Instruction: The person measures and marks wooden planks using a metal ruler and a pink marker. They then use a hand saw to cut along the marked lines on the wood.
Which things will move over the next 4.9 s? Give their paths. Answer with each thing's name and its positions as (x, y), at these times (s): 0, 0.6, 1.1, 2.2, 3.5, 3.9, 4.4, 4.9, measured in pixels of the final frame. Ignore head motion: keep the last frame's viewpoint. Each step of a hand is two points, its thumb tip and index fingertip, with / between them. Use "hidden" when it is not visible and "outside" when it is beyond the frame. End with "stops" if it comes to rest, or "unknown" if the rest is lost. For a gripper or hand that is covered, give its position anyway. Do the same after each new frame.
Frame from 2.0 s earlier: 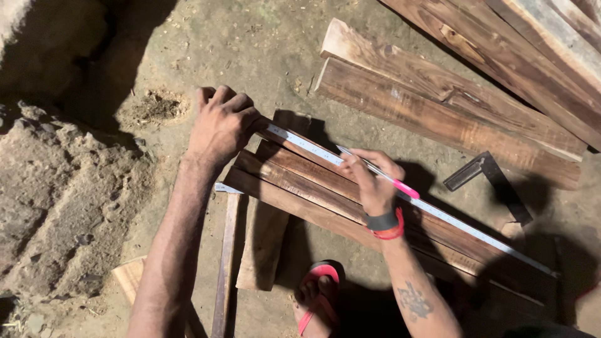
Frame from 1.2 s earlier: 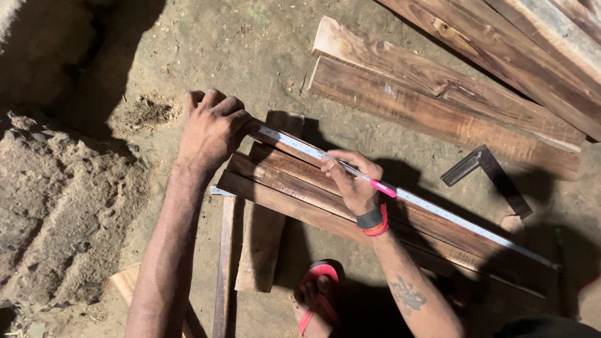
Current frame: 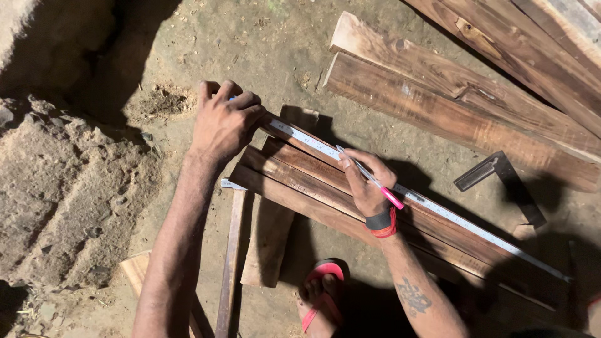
left hand: (247, 117)/(262, 109) (249, 117)/(261, 110) (257, 124)/(260, 108) (263, 119)/(260, 112) stops

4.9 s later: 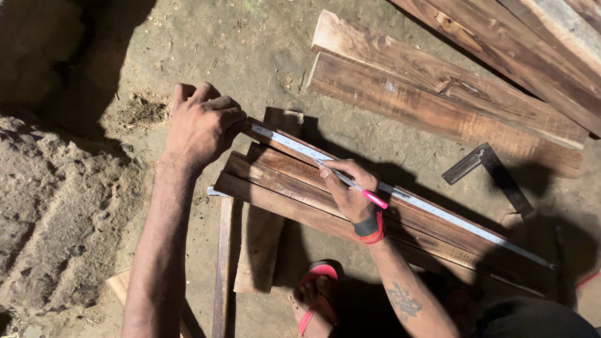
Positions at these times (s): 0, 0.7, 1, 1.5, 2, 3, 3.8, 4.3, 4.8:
pen with pink cap: (352, 184) (321, 170) (340, 174) (340, 174) (363, 183) (349, 180) (351, 181) (349, 182) (343, 179)
right hand: (326, 170)/(327, 163) (298, 156)/(301, 150) (312, 159)/(316, 151) (316, 163)/(320, 157) (333, 167)/(333, 158) (322, 168)/(321, 159) (321, 170)/(321, 162) (320, 168)/(320, 161) (317, 167)/(315, 157)

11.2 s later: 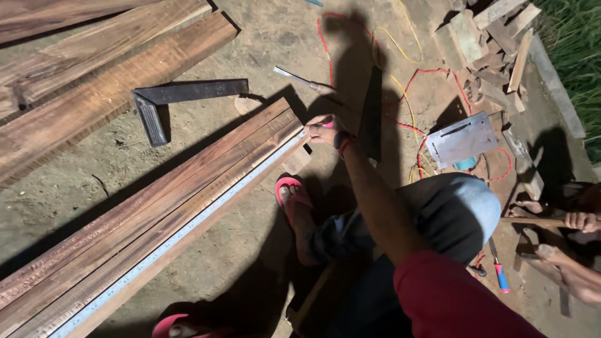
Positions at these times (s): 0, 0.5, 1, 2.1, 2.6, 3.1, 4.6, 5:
pen with pink cap: (324, 125) (323, 126) (323, 128) hidden outside outside outside outside
metal tape measure: (183, 232) (178, 236) (144, 265) (129, 280) (70, 328) outside outside outside

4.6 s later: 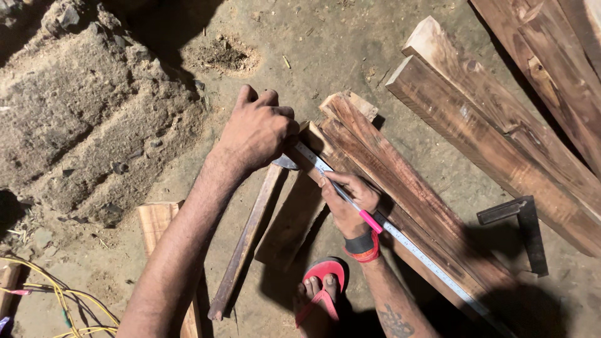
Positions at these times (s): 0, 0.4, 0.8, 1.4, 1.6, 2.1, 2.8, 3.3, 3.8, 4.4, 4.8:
pen with pink cap: (353, 205) (352, 204) (370, 208) (361, 214) stops
metal tape measure: (393, 231) (393, 230) (401, 236) stops
left hand: (290, 133)/(283, 140) (289, 132)/(282, 138) (285, 134)/(287, 139) (277, 128)/(275, 138) (281, 131)/(278, 138) (280, 128)/(278, 137) (282, 130)/(279, 138) (283, 132)/(279, 140) stops
right hand: (326, 184)/(328, 174) (325, 184)/(328, 173) (338, 184)/(341, 176) (334, 193)/(338, 184) stops

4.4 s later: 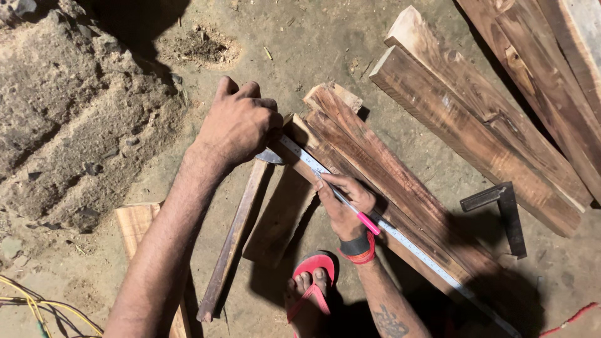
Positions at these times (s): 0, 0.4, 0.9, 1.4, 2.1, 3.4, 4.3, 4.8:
pen with pink cap: (348, 205) (348, 204) (347, 204) (347, 204) (388, 221) (380, 232) (382, 230) (361, 231)
left hand: (269, 129)/(261, 134) (270, 128)/(269, 133) (268, 126)/(264, 134) (266, 127)/(263, 134) (261, 129)/(269, 134) (260, 109)/(253, 127) (257, 115)/(261, 128) (253, 118)/(263, 133)
right hand: (321, 183)/(325, 174) (320, 183)/(324, 175) (320, 182)/(324, 173) (320, 183)/(323, 173) (365, 196)/(369, 188) (365, 205)/(373, 199) (367, 204)/(375, 197) (340, 207)/(345, 198)

